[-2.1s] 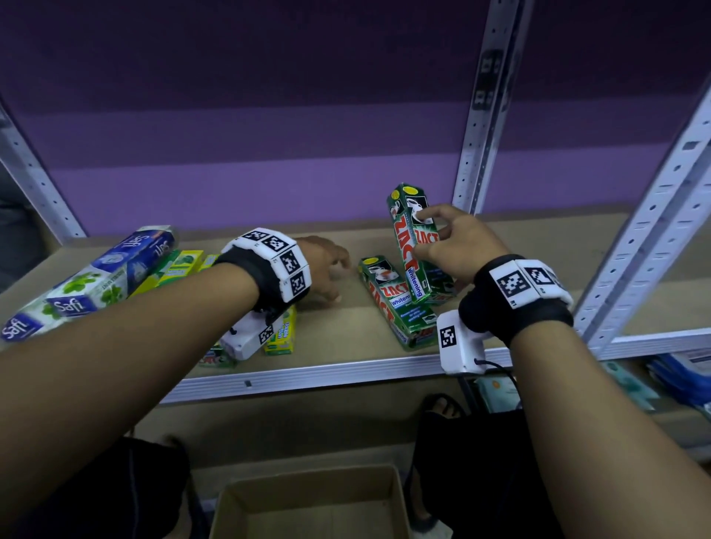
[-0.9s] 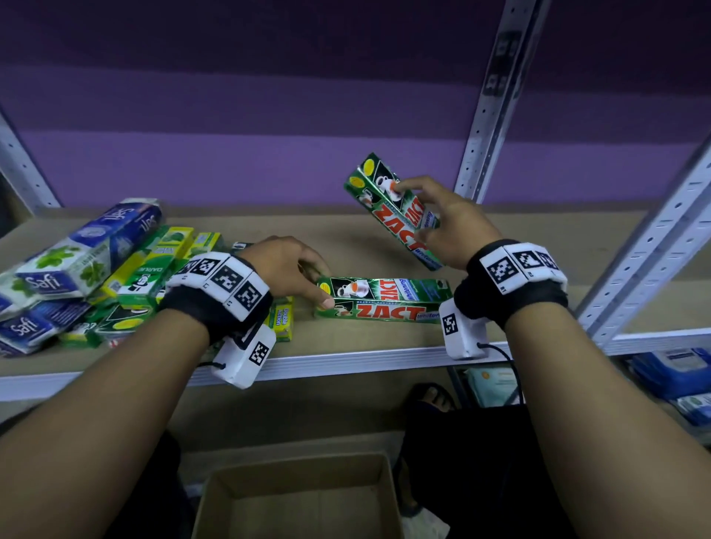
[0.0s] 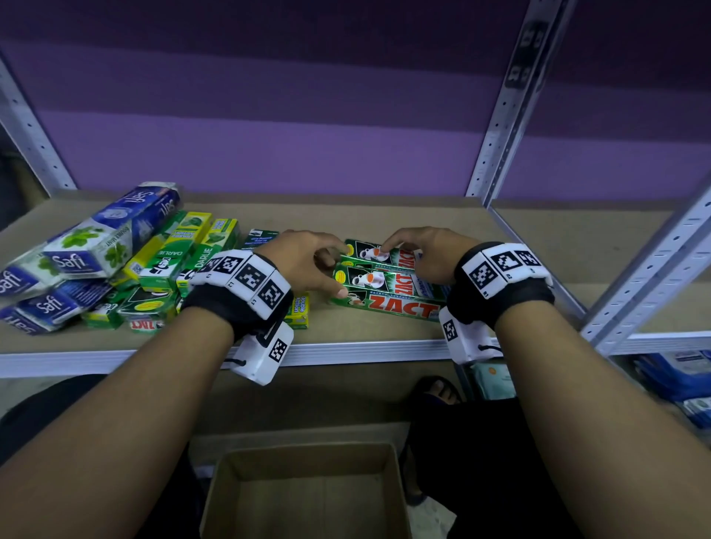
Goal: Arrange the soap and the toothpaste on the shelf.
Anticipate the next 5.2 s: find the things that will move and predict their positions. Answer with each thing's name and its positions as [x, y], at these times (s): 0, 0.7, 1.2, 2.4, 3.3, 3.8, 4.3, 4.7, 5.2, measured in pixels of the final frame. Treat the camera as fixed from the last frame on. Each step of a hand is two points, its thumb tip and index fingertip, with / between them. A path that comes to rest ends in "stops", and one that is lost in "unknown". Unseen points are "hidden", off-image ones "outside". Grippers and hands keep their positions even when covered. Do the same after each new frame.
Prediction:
green Zact toothpaste box: [389, 256] [387, 257] [376, 252] [368, 223] [359, 224] [387, 222] stops
green Zact toothpaste box: [391, 291] [393, 292] [382, 284] [367, 248] [363, 251] [393, 248] stops
green Zact toothpaste box: [258, 239] [258, 239] [258, 239] [258, 239] [258, 239] [258, 239] [238, 293] [235, 284] [243, 194]
left hand: [348, 295]/[350, 250] [349, 295]/[346, 258] [356, 283]/[344, 256] [342, 253]/[330, 247] [262, 237]/[263, 229] [195, 277]/[201, 251] [193, 280]/[194, 259] [191, 280]/[200, 256] [240, 236]/[232, 197]
right hand: [419, 262]/[381, 250] [410, 293]/[400, 263] [402, 285]/[383, 255] [393, 254]/[378, 231] [351, 236]/[336, 214] [267, 276]/[233, 253] [262, 286]/[224, 261] [262, 285]/[230, 253] [269, 223]/[267, 189]

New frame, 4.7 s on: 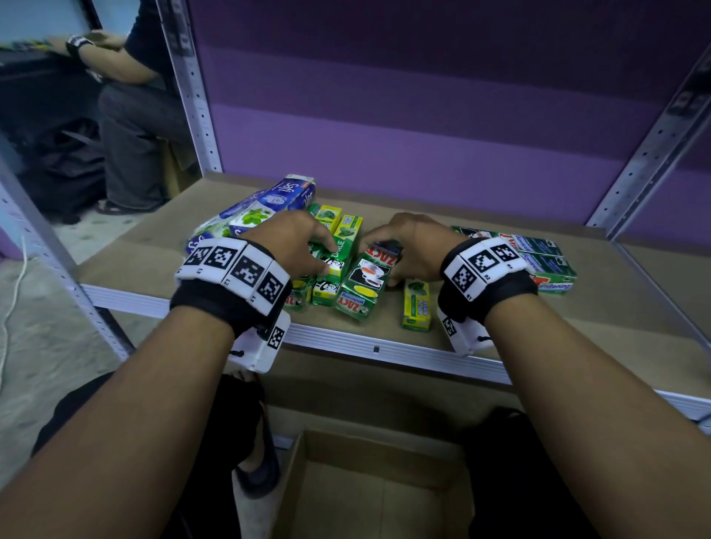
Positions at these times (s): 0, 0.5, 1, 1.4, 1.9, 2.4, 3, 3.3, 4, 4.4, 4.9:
green Zact toothpaste box: [368, 278] [410, 198] [506, 209] [569, 218] [557, 272] [548, 298] [549, 291] [551, 292] [504, 297] stops
blue-white Safi toothpaste box: [270, 207] [270, 207] [270, 207] [270, 207] [270, 207] [270, 207] [270, 207] [270, 207] [294, 202] [283, 207] [286, 202]
left hand: [331, 268]/[338, 247] [389, 236]/[383, 199] [478, 217]/[466, 200] [535, 227]/[512, 202] [495, 286]/[485, 249] [474, 305]/[459, 278] [469, 291]/[464, 256] [468, 275]/[460, 253] [317, 223]/[316, 203] [295, 237]/[296, 216] [299, 229]/[297, 213]
right hand: [387, 283]/[362, 248] [418, 228]/[417, 195] [509, 242]/[500, 210] [555, 266]/[552, 232] [559, 295]/[551, 253] [548, 315]/[536, 277] [554, 300]/[540, 268] [546, 286]/[528, 261] [395, 235]/[391, 225] [330, 248]/[341, 228] [347, 263]/[337, 236]

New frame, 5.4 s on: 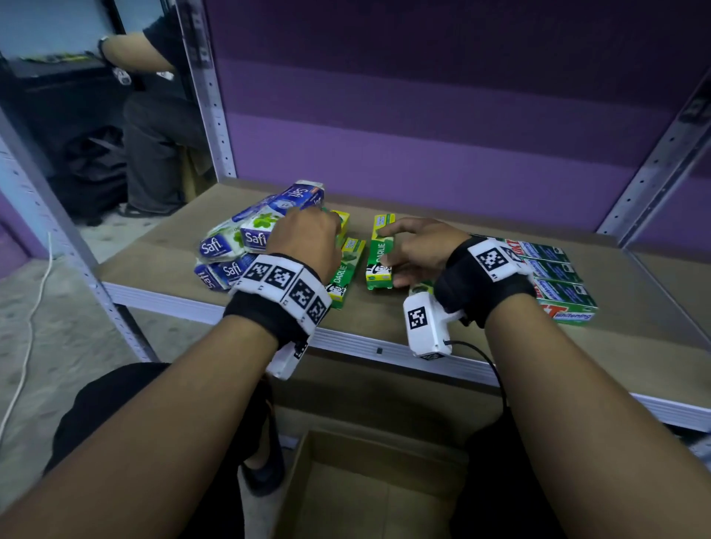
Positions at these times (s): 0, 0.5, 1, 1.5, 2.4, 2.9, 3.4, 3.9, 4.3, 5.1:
green Zact toothpaste box: [300, 287] [300, 287] [300, 287] [300, 287] [300, 287] [300, 287] [300, 287] [300, 287] [300, 287] [321, 253]
green-yellow Darlie toothpaste box: [381, 251] [431, 266] [429, 267] [430, 268] [438, 265] stops
green-yellow Darlie toothpaste box: [339, 226] [340, 227] [389, 260] [386, 277] [374, 296] stops
green-yellow Darlie toothpaste box: [306, 238] [306, 238] [306, 238] [306, 238] [306, 238] [292, 242] [300, 229] [314, 226] [364, 235] [377, 254]
blue-white Safi toothpaste box: [278, 218] [278, 218] [278, 218] [278, 218] [284, 217] [281, 218] [266, 218] [275, 211] [283, 213] [249, 223]
left hand: [334, 244]/[334, 229] [348, 256]/[341, 232] [388, 273]/[386, 251] [386, 261]/[383, 255] [285, 211]/[265, 205] [257, 206]/[255, 205] [237, 206]/[240, 208] [264, 211]/[260, 206] [298, 227]/[297, 223] [327, 273]/[308, 258]
right hand: [383, 264]/[376, 240] [435, 278]/[424, 254] [428, 283]/[422, 259] [428, 277]/[423, 261] [338, 238]/[333, 234] [300, 254]/[296, 231] [275, 254]/[305, 242] [307, 250]/[305, 242] [351, 250]/[351, 242] [356, 272]/[359, 255]

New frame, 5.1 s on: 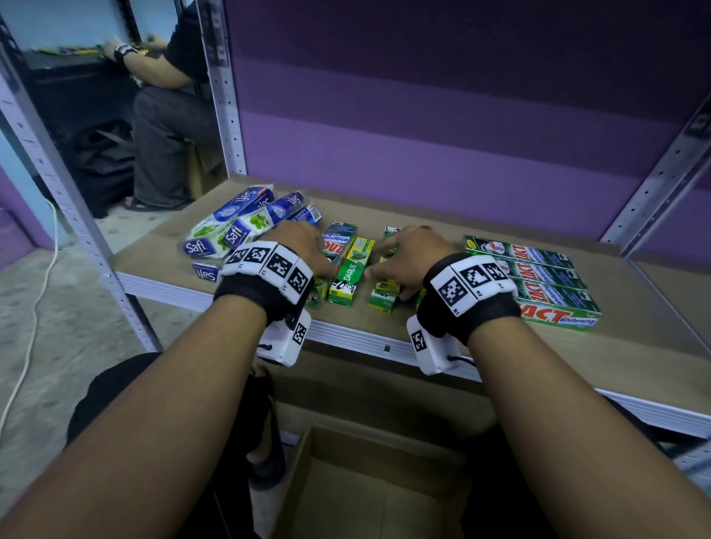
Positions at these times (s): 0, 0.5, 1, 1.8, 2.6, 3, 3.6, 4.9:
green Zact toothpaste box: [518, 251] [518, 251] [518, 251] [518, 251] [518, 251] [518, 252] [504, 250] [518, 267]
green Zact toothpaste box: [529, 271] [529, 271] [529, 271] [529, 271] [529, 271] [519, 271] [509, 270] [522, 288]
green Zact toothpaste box: [332, 251] [339, 236] [412, 226] [588, 320] [585, 360] [592, 360] [582, 343] [585, 350]
left hand: [337, 270]/[319, 256] [334, 253]/[328, 226] [362, 245]/[386, 207] [524, 311]/[518, 277] [522, 350]/[513, 320] [520, 352]/[511, 320] [520, 346]/[507, 318] [522, 347]/[514, 316]
right hand: [366, 271]/[369, 255] [390, 235]/[393, 220] [424, 254]/[427, 203] [580, 341]/[580, 295] [582, 374]/[572, 328] [546, 277]/[544, 265] [525, 257]/[527, 239] [543, 286]/[529, 259]

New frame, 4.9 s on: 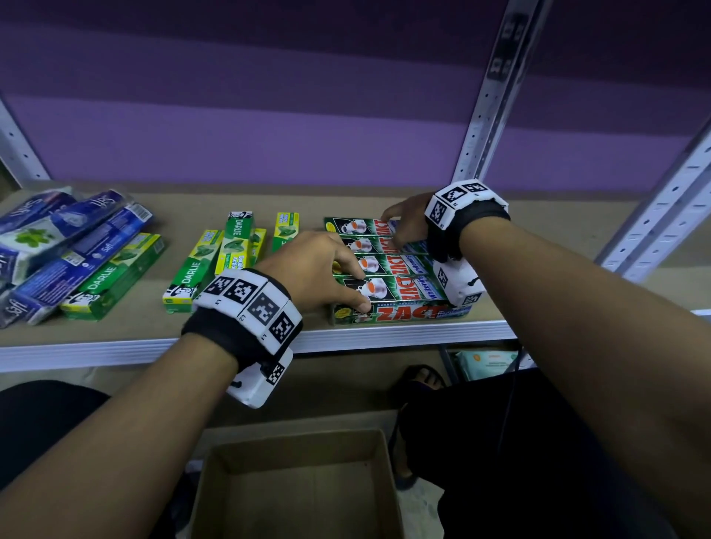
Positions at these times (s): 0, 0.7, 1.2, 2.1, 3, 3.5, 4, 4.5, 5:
green Zact toothpaste box: [400, 298] [372, 307] stops
green-yellow Darlie toothpaste box: [286, 231] [286, 231] [270, 252] [287, 248] [175, 250] [150, 256] [131, 258] [103, 260] [110, 253]
green-yellow Darlie toothpaste box: [234, 242] [234, 242] [234, 242] [226, 245] [109, 240] [117, 242] [105, 257] [105, 237] [105, 245]
left hand: [373, 306]/[366, 276] [267, 225]/[267, 225] [208, 242]/[205, 246] [256, 255]/[239, 236] [125, 258]/[121, 233] [121, 253]/[118, 248] [99, 250]/[107, 246] [101, 250]/[107, 242] [197, 242]/[195, 235]
right hand: [397, 240]/[384, 216] [343, 232]/[333, 231] [277, 245]/[266, 234] [285, 241]/[282, 234] [181, 241]/[183, 233] [177, 253]/[161, 246] [156, 258]/[154, 242] [152, 260]/[144, 248] [256, 229]/[242, 222]

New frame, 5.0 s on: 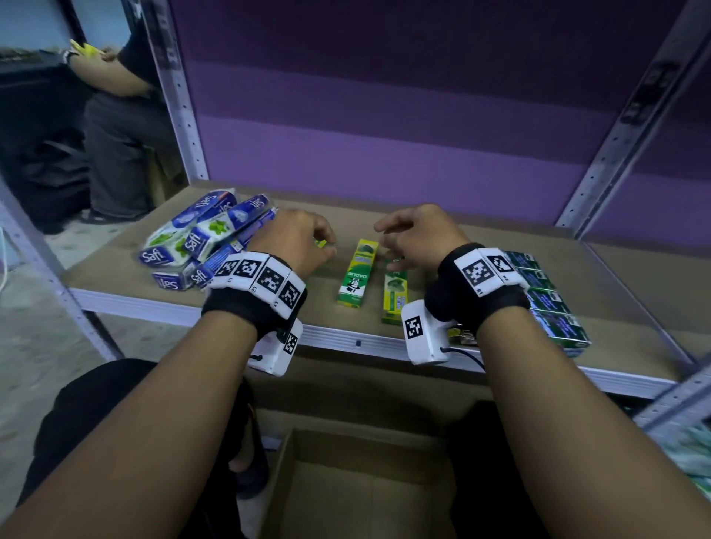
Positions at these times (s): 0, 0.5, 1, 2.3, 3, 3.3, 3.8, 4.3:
green-yellow Darlie toothpaste box: [396, 293] [396, 293] [395, 291] [432, 240] [402, 256] [393, 266] [390, 276] [385, 274]
green-yellow Darlie toothpaste box: [358, 271] [364, 270] [354, 265] [360, 277] [384, 294] stops
left hand: [335, 247]/[333, 241] [379, 275]/[368, 253] [344, 284]/[344, 265] [338, 289]/[351, 273] [350, 293]/[366, 278] [353, 295]/[358, 268] [354, 291]/[361, 266] [352, 288]/[356, 268]
right hand: [383, 243]/[375, 235] [433, 257]/[420, 252] [381, 299]/[393, 283] [440, 247]/[444, 223] [431, 260]/[431, 243] [424, 273]/[424, 259] [431, 283]/[424, 273] [416, 304]/[402, 274]

